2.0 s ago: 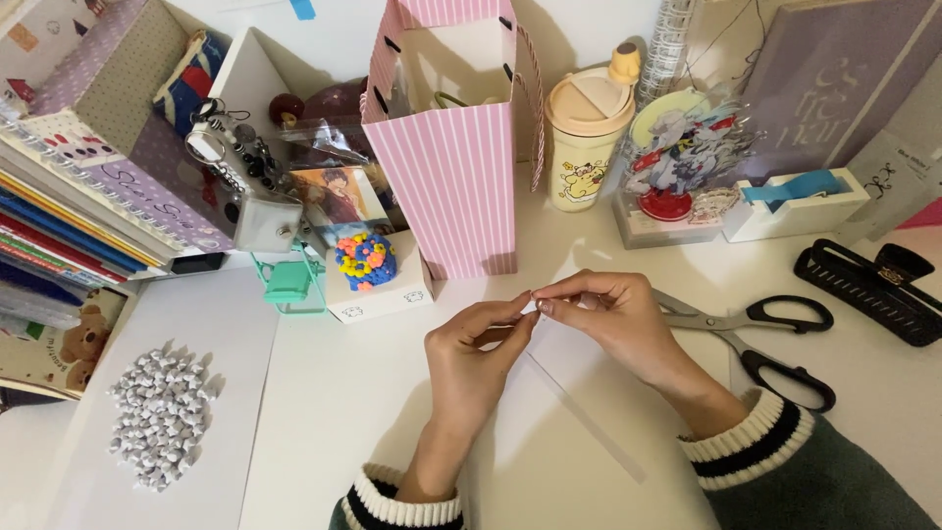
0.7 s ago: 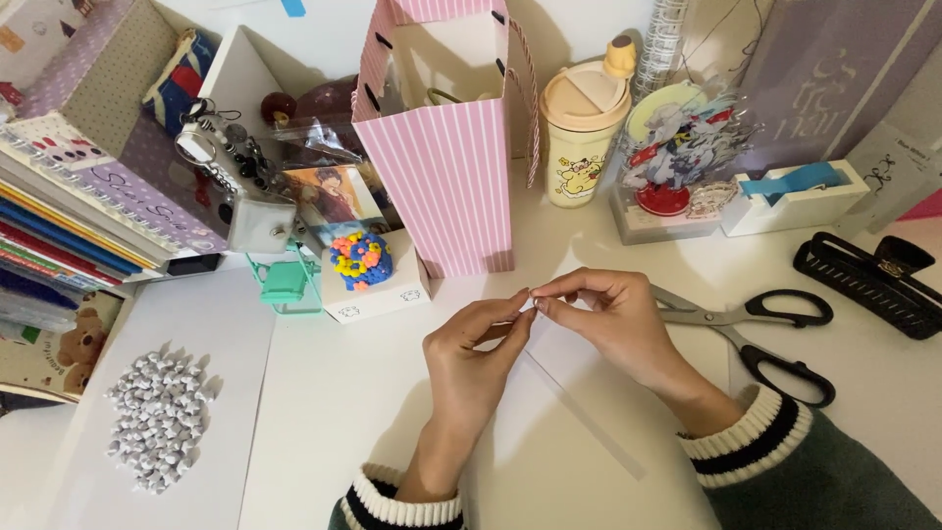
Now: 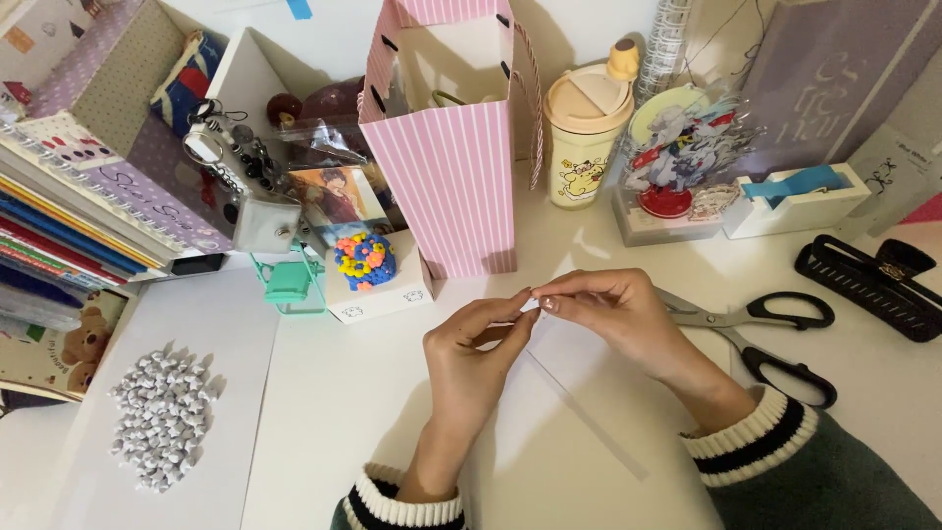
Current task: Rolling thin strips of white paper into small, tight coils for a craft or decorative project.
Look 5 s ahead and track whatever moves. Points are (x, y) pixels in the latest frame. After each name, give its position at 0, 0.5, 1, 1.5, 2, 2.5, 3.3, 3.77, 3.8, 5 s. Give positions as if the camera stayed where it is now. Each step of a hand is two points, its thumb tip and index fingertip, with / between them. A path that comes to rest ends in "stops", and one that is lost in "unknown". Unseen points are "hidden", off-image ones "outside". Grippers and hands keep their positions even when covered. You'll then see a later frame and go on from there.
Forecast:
right hand: (544, 308)/(534, 288) (542, 307)/(534, 289) (541, 306)/(538, 287) (548, 304)/(543, 292) (548, 304)/(545, 295) (547, 308)/(544, 300) (547, 309)/(546, 299) (546, 309)/(547, 302) (546, 309)/(547, 302) (551, 314)/(554, 305)

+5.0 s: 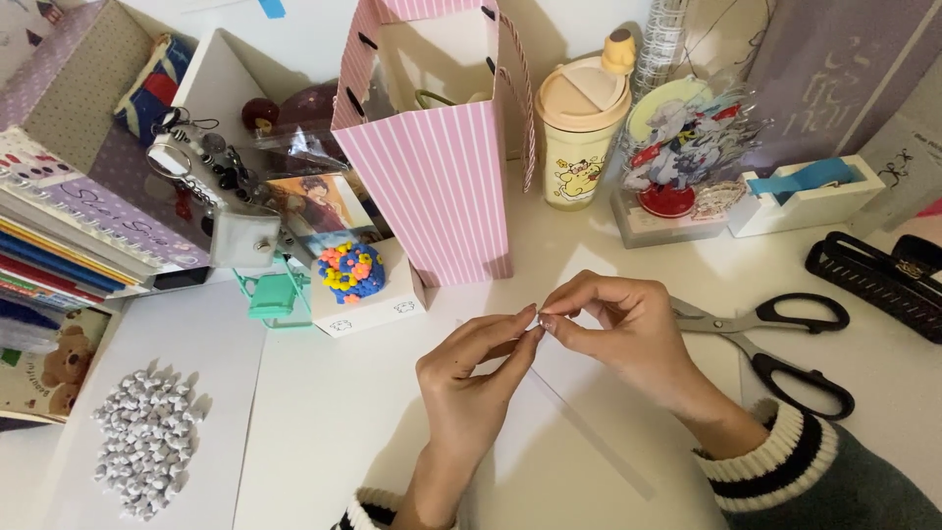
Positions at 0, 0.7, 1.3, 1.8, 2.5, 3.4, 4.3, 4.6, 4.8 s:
right hand: (547, 326)/(550, 317) (549, 320)/(541, 308) (548, 322)/(540, 308) (547, 322)/(540, 308) (549, 321)/(539, 305) (543, 311)/(531, 285) (545, 315)/(541, 293) (537, 319)/(547, 292) (544, 310)/(542, 284)

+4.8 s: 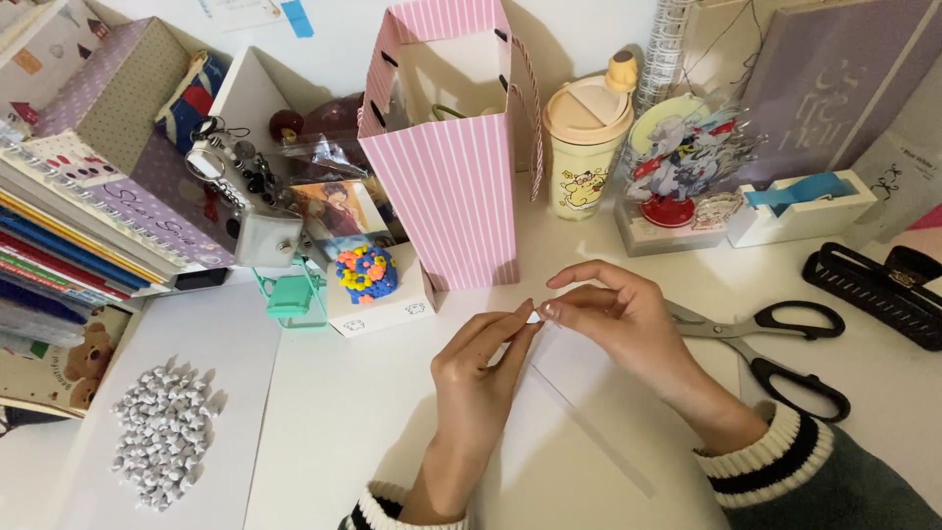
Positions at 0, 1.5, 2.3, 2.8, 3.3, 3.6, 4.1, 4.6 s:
right hand: (551, 311)/(550, 287) (553, 314)/(563, 298) (552, 320)/(589, 309) (550, 309)/(554, 298) (555, 320)/(556, 293) (549, 324)/(568, 304) (549, 315)/(567, 299) (548, 318)/(588, 303)

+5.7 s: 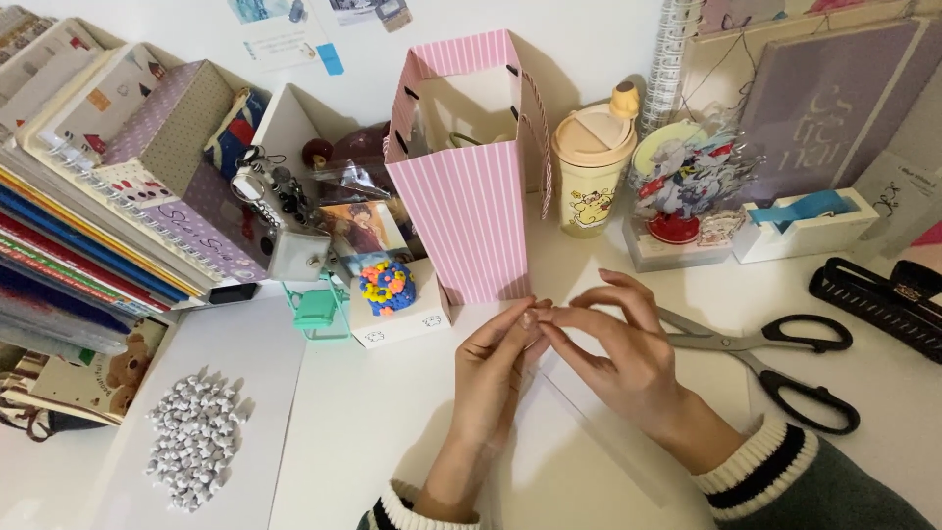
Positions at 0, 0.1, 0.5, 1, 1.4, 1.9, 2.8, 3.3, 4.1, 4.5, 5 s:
right hand: (547, 315)/(551, 303) (541, 318)/(558, 297) (546, 325)/(536, 309) (548, 324)/(537, 314) (548, 329)/(538, 316) (549, 329)/(539, 320) (551, 334)/(544, 325) (550, 329)/(543, 314) stops

